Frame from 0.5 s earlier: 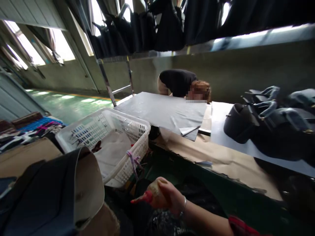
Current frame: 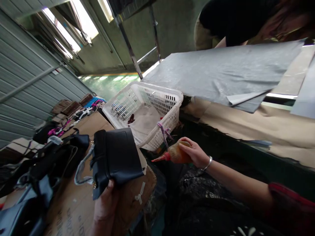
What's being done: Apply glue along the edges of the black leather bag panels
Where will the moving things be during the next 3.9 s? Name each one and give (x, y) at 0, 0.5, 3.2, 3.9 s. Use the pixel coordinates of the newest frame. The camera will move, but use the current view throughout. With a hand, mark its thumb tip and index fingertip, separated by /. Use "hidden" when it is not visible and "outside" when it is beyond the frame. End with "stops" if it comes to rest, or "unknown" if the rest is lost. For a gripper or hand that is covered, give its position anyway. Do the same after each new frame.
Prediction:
black leather handbag: (116, 159) (118, 158) hidden (123, 184)
glue bottle with red nozzle: (177, 153) (166, 153) (161, 177) (163, 179)
right hand: (178, 145)/(178, 144) (165, 144)/(167, 144) (163, 167)/(160, 161) (162, 170)/(161, 165)

